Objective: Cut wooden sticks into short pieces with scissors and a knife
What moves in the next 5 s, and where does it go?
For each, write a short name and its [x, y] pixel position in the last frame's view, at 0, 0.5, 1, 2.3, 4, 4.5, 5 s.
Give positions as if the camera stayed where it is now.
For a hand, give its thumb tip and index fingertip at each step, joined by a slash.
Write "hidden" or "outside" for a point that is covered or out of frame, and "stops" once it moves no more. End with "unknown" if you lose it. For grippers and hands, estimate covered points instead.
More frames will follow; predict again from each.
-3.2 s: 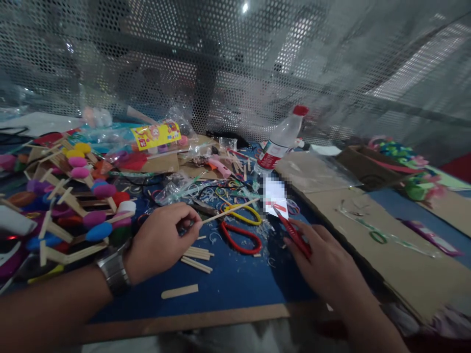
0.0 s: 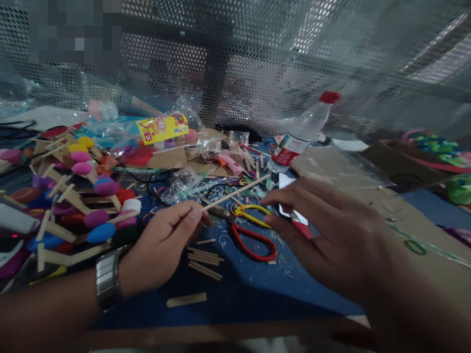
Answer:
long thin wooden stick: [234, 193] [227, 191] [220, 176] [211, 170] [206, 158] [241, 191] [236, 190]
scissors with red and yellow handles: [241, 227] [241, 227] [241, 227] [241, 227] [263, 238] [252, 248] [251, 246]
red utility knife: [305, 230] [324, 238] hidden hidden [331, 243] stops
left hand: [202, 208]/[207, 229] [198, 207]/[206, 216] [191, 202]/[192, 219] [190, 199]/[192, 213] [183, 189]/[192, 219] [203, 208]/[210, 245] [201, 217]/[205, 245]
right hand: [268, 216]/[260, 206] [326, 244]/[313, 230] unknown

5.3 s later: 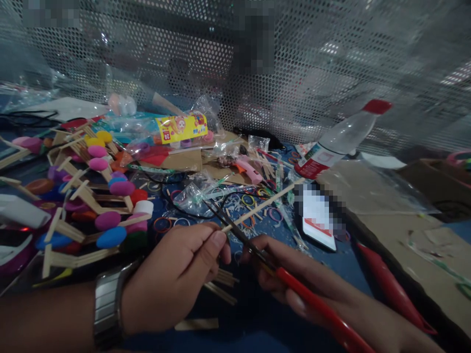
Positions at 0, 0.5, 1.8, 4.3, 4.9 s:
scissors with red and yellow handles: [283, 276] [281, 278] [272, 280] [275, 282] [274, 285]
left hand: [224, 232]/[224, 267] [223, 229]/[224, 263] [226, 235]/[224, 273] [228, 236]/[205, 270] [227, 238]/[209, 272]
right hand: [285, 292]/[241, 266] [274, 305]/[230, 260] [259, 305]/[221, 253] [271, 305]/[234, 240] [255, 300]/[230, 266]

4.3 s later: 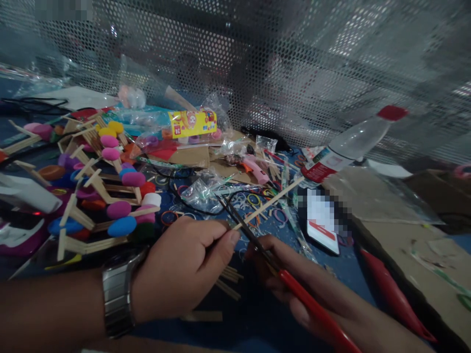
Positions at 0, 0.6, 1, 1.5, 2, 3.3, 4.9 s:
long thin wooden stick: [267, 204] [268, 203] [267, 201] [271, 198] [273, 200] [278, 201] [271, 194]
left hand: [238, 231]/[215, 262] [238, 232]/[217, 264] [233, 232]/[219, 259] [233, 235]/[221, 270] [235, 238]/[216, 259] [239, 230]/[227, 260] [237, 229]/[232, 254]
right hand: [283, 298]/[241, 236] [264, 293]/[237, 261] [259, 287]/[231, 243] [267, 291]/[236, 254] [267, 287]/[241, 252] [260, 286]/[235, 248] [280, 289]/[246, 255]

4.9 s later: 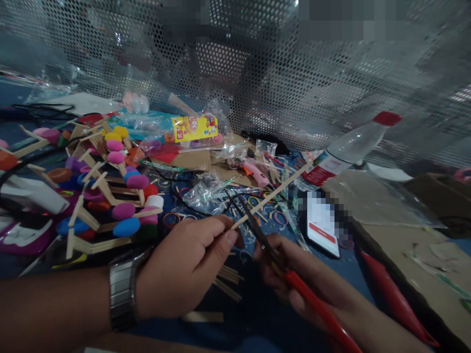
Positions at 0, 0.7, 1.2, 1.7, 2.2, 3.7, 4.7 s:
long thin wooden stick: [270, 196] [270, 192] [263, 189] [259, 188] [260, 173] [256, 174] [260, 203]
scissors with red and yellow handles: [291, 277] [298, 272] [297, 270] [298, 267] [289, 266] [292, 261] [290, 279]
left hand: [237, 230]/[233, 254] [238, 228]/[224, 259] [239, 221]/[237, 247] [238, 216]/[236, 244] [237, 217]/[240, 244] [242, 220]/[236, 229] [232, 231]/[222, 258]
right hand: [279, 288]/[247, 256] [291, 277]/[255, 264] [296, 262]/[255, 264] [297, 255]/[264, 268] [282, 255]/[259, 254] [279, 258]/[255, 245] [277, 289]/[259, 272]

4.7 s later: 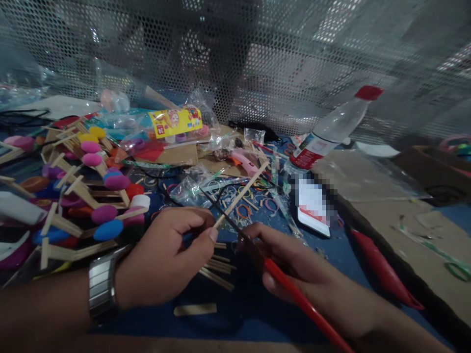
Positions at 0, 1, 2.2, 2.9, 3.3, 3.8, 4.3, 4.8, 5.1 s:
long thin wooden stick: [241, 194] [263, 174] [240, 185] [227, 187] [226, 191] stops
scissors with red and yellow handles: [271, 267] [281, 245] [266, 254] [267, 259] stops
left hand: [215, 226]/[207, 253] [211, 246]/[214, 251] [219, 211]/[219, 214] [222, 215]/[222, 223] [224, 218]/[222, 226] [225, 219]/[224, 223] [225, 224]/[221, 222] stops
right hand: [256, 278]/[244, 263] [265, 240]/[253, 228] [249, 258]/[244, 249] [250, 266]/[247, 256] [250, 267]/[251, 263] [249, 265]/[251, 260] [249, 265]/[248, 258] stops

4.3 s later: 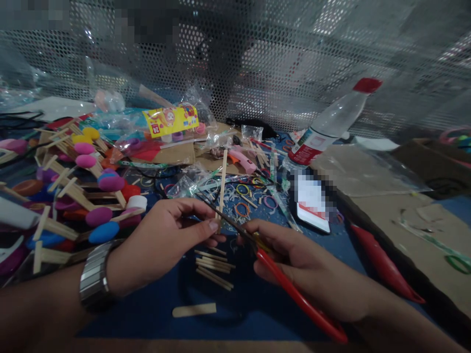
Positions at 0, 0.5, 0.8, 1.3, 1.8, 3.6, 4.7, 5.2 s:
long thin wooden stick: [222, 188] [222, 188] [221, 188] [220, 188] [219, 188] [240, 214] [240, 208] [250, 205]
scissors with red and yellow handles: [266, 258] [266, 258] [266, 258] [265, 259] [265, 260] [293, 268] [281, 269] [279, 267]
left hand: [222, 223]/[218, 222] [221, 222]/[219, 221] [221, 223]/[218, 222] [223, 226]/[219, 223] [224, 229]/[220, 225] [228, 253]/[232, 257] [221, 243]/[225, 245] [201, 223]/[209, 229]
right hand: [246, 264]/[246, 256] [247, 267]/[247, 258] [246, 266]/[244, 257] [245, 269]/[241, 257] [244, 270]/[245, 261] [282, 288]/[250, 253] [264, 274]/[243, 261] [266, 270]/[237, 246]

